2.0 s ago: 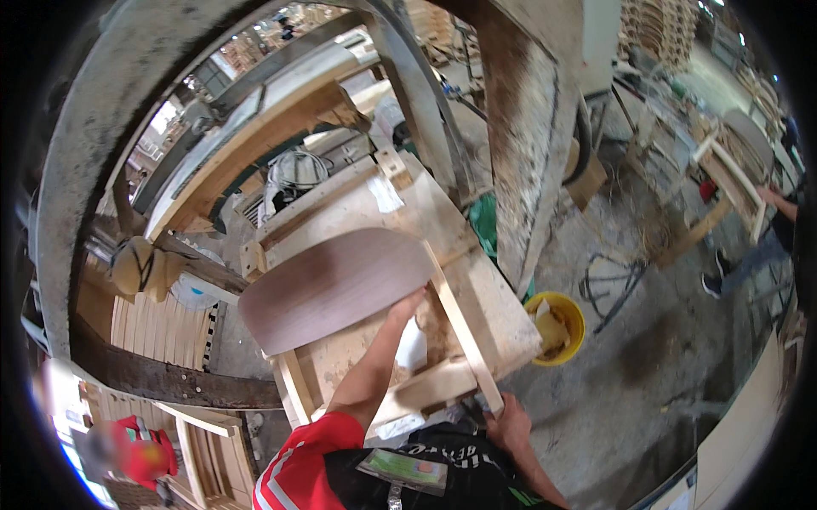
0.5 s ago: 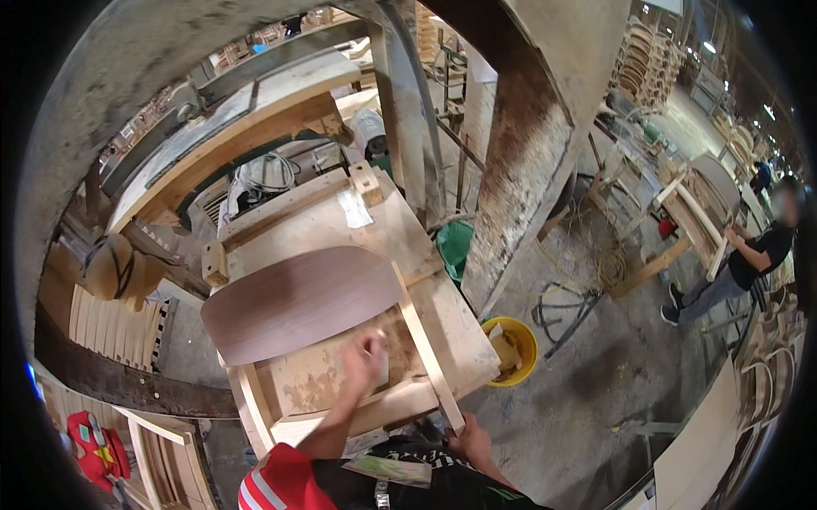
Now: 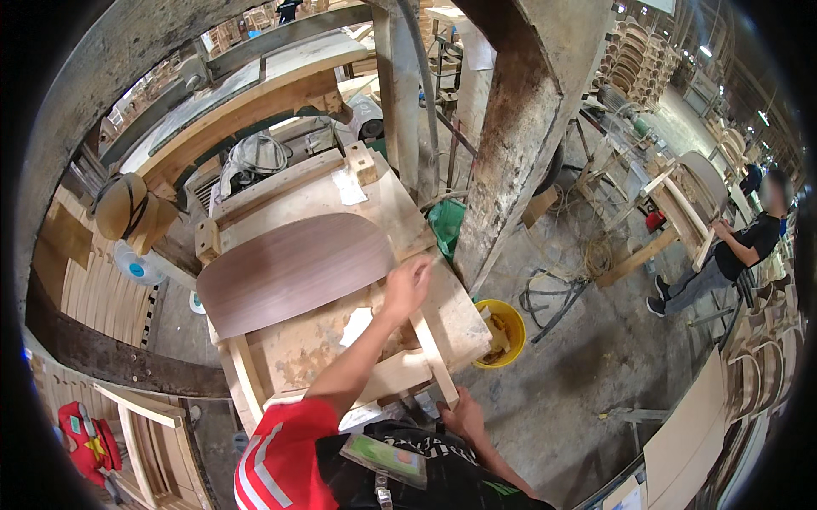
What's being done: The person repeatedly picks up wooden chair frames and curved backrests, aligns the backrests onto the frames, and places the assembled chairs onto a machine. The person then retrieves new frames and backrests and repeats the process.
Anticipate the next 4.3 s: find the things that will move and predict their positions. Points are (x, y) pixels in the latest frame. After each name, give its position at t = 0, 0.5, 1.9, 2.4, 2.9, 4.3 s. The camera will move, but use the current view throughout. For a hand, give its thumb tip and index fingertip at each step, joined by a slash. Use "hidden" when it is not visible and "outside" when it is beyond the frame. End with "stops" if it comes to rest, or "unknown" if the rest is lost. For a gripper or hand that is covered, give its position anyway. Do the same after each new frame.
wooden chair frame with curved backrest: (364, 382) (342, 385) (530, 493) (699, 413) (701, 444) (691, 444)
left hand: (424, 269)/(425, 264) (236, 395)/(242, 392) (430, 494)/(410, 460) (720, 398)/(723, 373) (718, 408)/(722, 388) (620, 385)/(605, 375)
right hand: (437, 405)/(453, 390) (437, 397)/(443, 385) (570, 492)/(571, 480) unknown

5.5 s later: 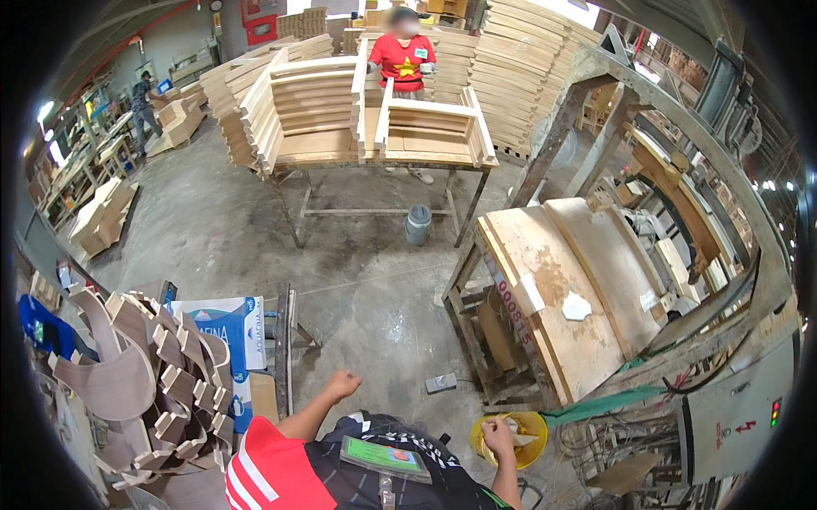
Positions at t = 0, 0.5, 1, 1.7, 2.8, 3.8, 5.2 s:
H-shaped light wooden chair frame: (431, 110) (431, 110) (420, 88) (423, 107) (534, 262) (570, 327) (570, 327)
curved brown veneer backrest: (117, 380) (117, 380) (117, 380) (117, 380) (117, 380) (117, 380) outside
left hand: (370, 376)/(362, 376) (389, 256)/(384, 258) (385, 138)/(372, 137) (363, 181)/(357, 173) (467, 240)/(466, 234) (579, 304)/(593, 296) (498, 456)/(533, 470)
right hand: (481, 424)/(487, 422) (470, 363)/(468, 364) (488, 199)/(488, 202) (476, 174)/(481, 178) (501, 397)/(498, 407) (402, 440)/(395, 455) unknown

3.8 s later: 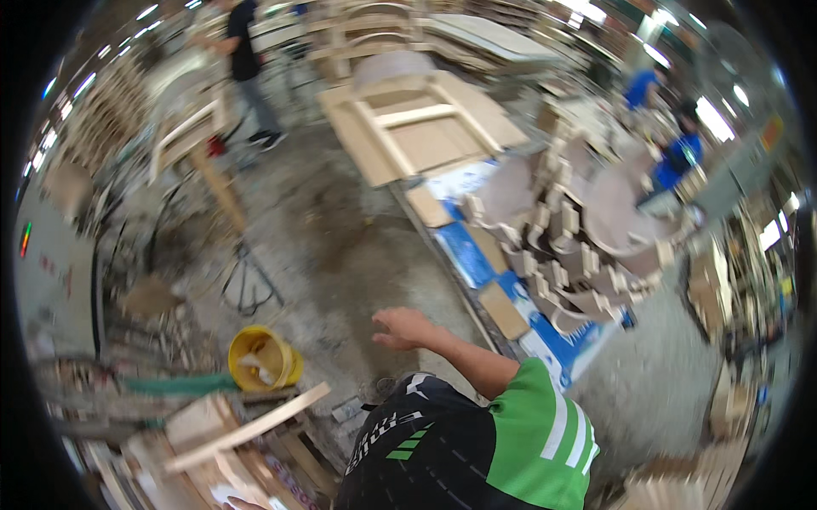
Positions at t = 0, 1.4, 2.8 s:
curved brown veneer backrest: (613, 207) (439, 154) (271, 295)
left hand: (231, 495)/(216, 501) (285, 337)/(249, 321) (213, 359)/(215, 365)
right hand: (379, 339)/(380, 321) (691, 143)/(672, 133) (327, 198)/(309, 173)

